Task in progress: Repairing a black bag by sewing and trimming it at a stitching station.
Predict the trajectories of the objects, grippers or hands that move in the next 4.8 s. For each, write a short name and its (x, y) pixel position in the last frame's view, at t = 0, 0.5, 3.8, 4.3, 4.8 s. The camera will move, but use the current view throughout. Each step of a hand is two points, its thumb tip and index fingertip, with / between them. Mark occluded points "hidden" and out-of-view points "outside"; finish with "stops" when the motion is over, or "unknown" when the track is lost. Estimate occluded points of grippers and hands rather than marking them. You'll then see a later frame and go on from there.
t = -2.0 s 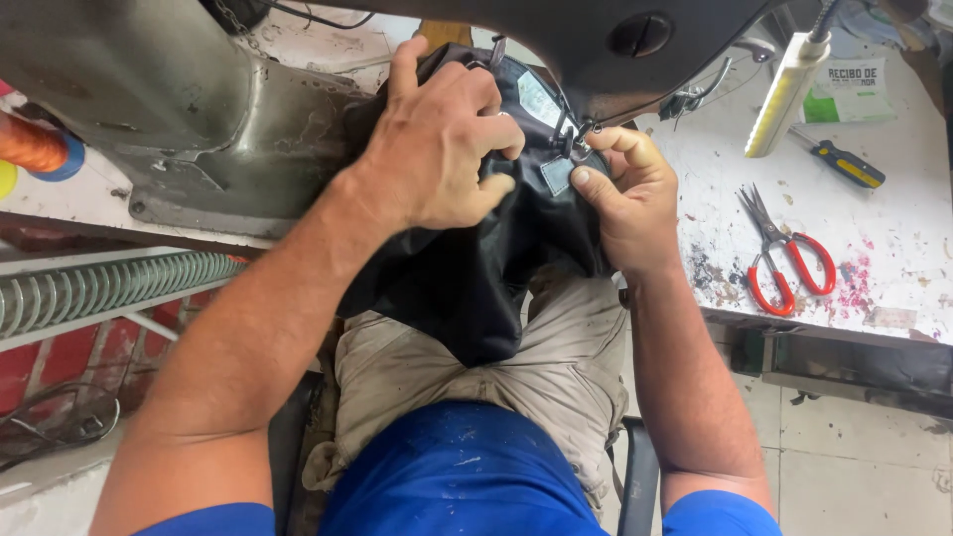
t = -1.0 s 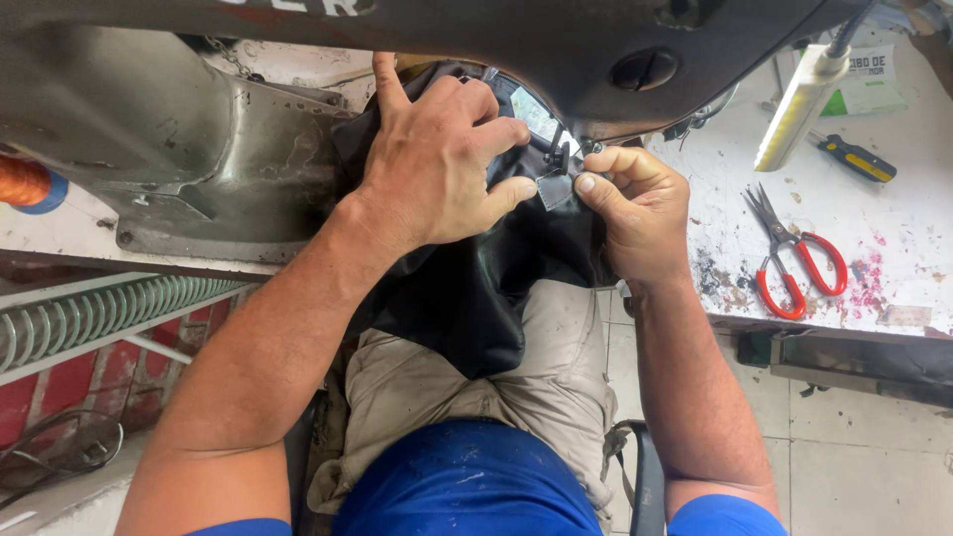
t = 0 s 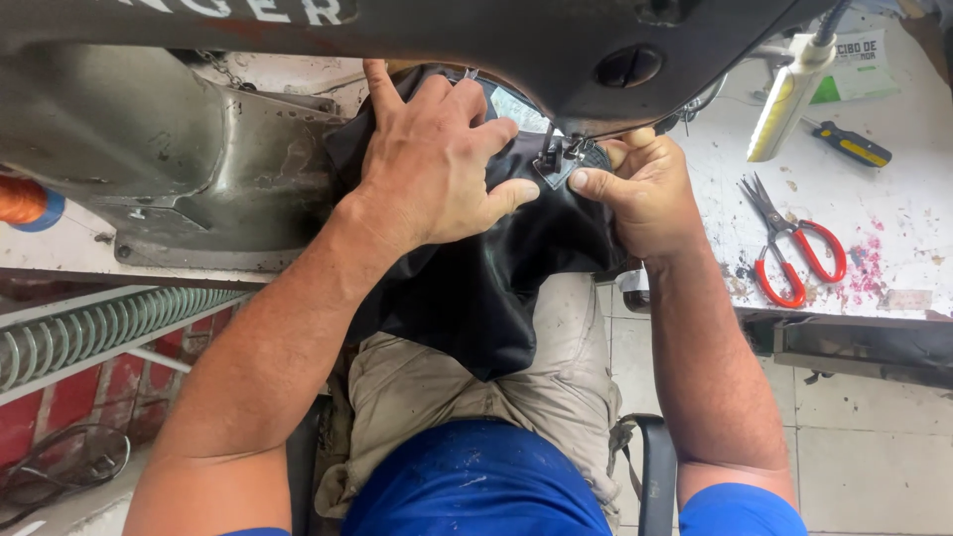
black bag with brown straps: (479, 250) (479, 249) (455, 214) (453, 217) (480, 209)
right hand: (570, 179)/(570, 127) (570, 173)/(595, 147) (566, 148)/(586, 136) (568, 145)/(586, 130) (580, 133)/(584, 83)

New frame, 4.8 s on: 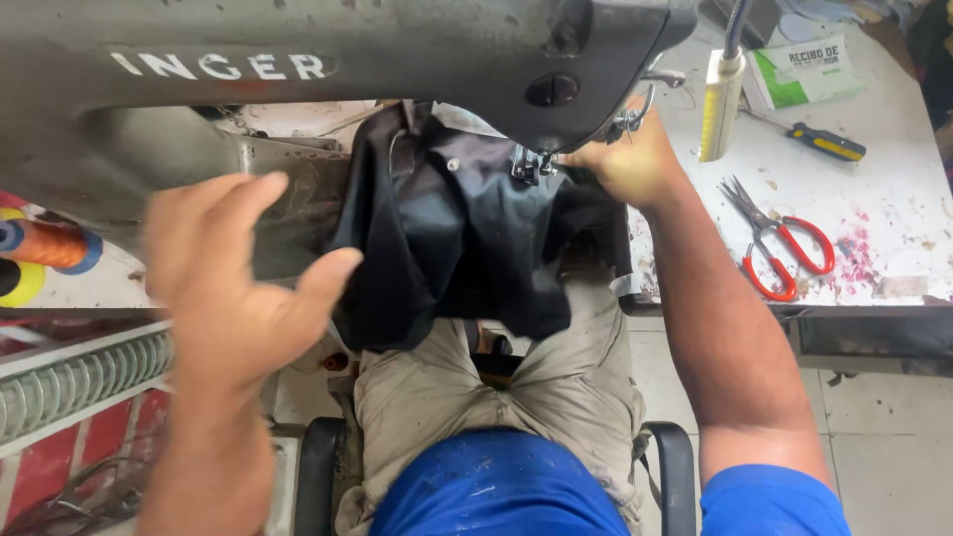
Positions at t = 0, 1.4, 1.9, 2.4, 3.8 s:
black bag with brown straps: (469, 226) (489, 263) (488, 263) (487, 258) (498, 264)
left hand: (351, 251)/(280, 188) (499, 187)/(497, 181) (502, 189)/(496, 176) (502, 187)/(495, 174) (508, 178)/(498, 163)
right hand: (552, 152)/(552, 108) (528, 220)/(543, 193) (522, 219)/(545, 188) (524, 218)/(547, 187) (534, 206)/(547, 170)

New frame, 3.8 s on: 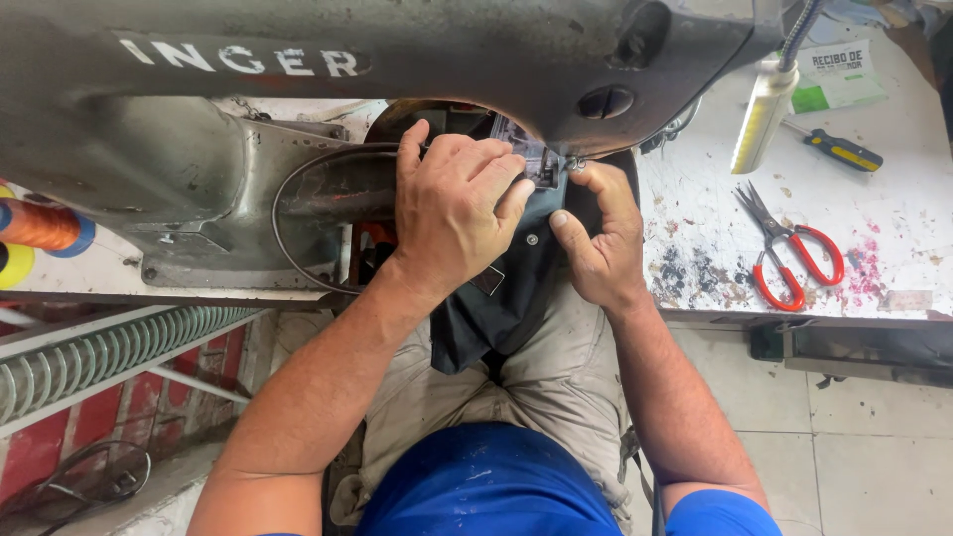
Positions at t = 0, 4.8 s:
black bag with brown straps: (515, 268) (515, 242)
right hand: (555, 210)/(570, 173) (543, 183)/(535, 141)

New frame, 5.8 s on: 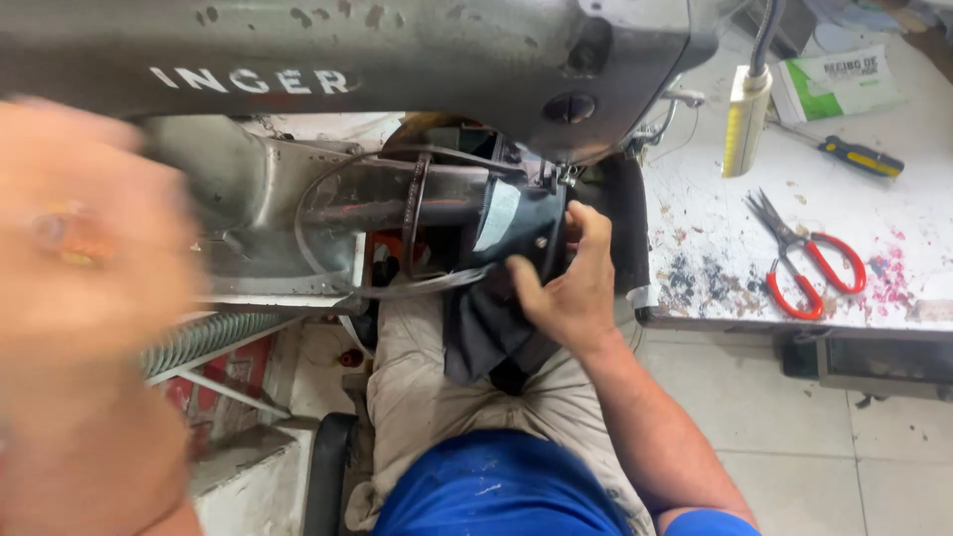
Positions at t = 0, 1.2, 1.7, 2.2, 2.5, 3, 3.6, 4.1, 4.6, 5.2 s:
black bag with brown straps: (514, 250) (499, 197) (501, 183) (506, 184) (506, 184) (504, 182) stops
left hand: (256, 183)/(224, 257) (489, 243)/(498, 257) (491, 221)/(506, 247) (517, 231)/(521, 248) (523, 234)/(533, 233) (515, 233)/(520, 245) (528, 238)/(532, 243) (528, 237)/(537, 237) (530, 224)/(539, 224) (528, 222)/(533, 236)
right hand: (524, 256)/(573, 203) (602, 215)/(607, 199) (572, 202)/(607, 190) (563, 199)/(586, 192) (560, 195)/(593, 185) (569, 201)/(605, 187) (571, 206)/(605, 194) (569, 201)/(601, 188) (571, 187)/(601, 180) (567, 183)/(599, 180)

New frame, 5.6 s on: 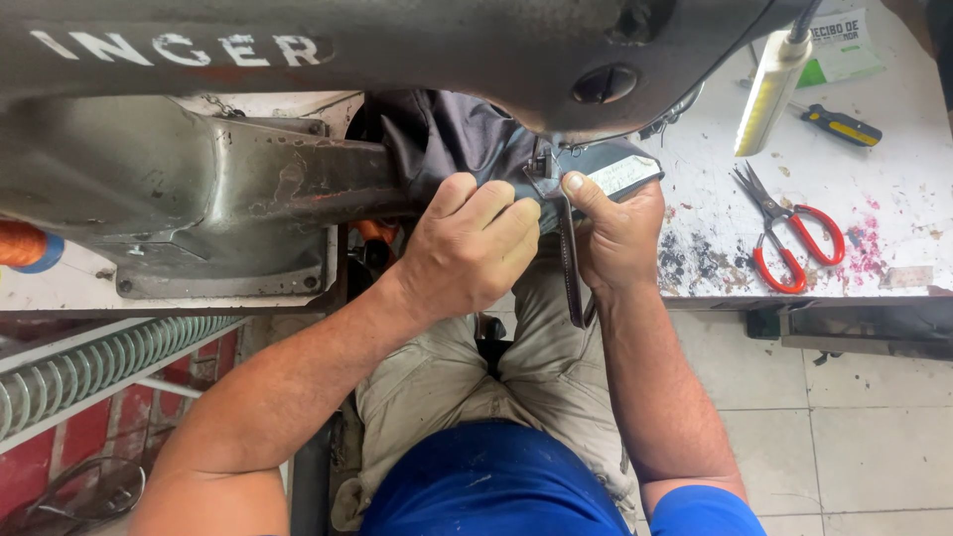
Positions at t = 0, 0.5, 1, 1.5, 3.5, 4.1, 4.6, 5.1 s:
left hand: (526, 221)/(528, 228) (520, 217)/(528, 221) (522, 207)/(532, 208) (530, 208)/(540, 207) unknown
right hand: (557, 169)/(593, 162) (558, 161)/(591, 153) (557, 147)/(588, 143) (557, 142)/(584, 133) (544, 150)/(567, 116) (547, 149)/(569, 114) (550, 156)/(573, 128) (562, 148)/(587, 133)

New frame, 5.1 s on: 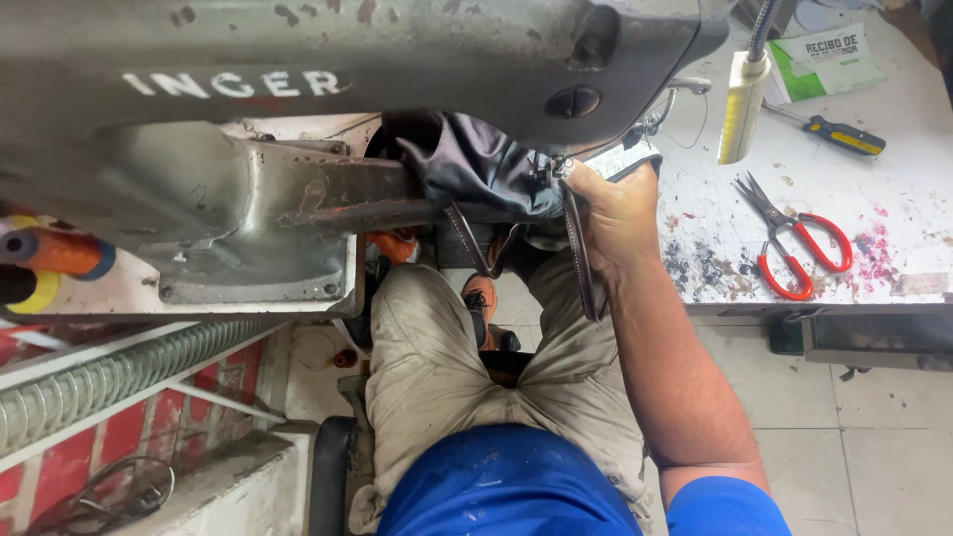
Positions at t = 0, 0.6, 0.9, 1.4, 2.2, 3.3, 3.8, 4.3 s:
black bag with brown straps: (503, 173) (538, 235) (535, 233) (529, 237) (523, 239) (519, 252) stops
left hand: (127, 461)/(89, 348) (534, 199)/(502, 153) (524, 161)/(512, 170) (530, 194)/(503, 193) (493, 183)/(485, 209) (515, 178)/(506, 191) (519, 176)/(513, 187) (522, 174)/(516, 181)
right hand: (561, 162)/(585, 148) (526, 343)/(543, 344) (548, 272)/(566, 256) (515, 280)/(503, 251) (541, 287)/(520, 261) (559, 182)/(573, 179) (559, 170)/(574, 169) (557, 167)/(571, 169)

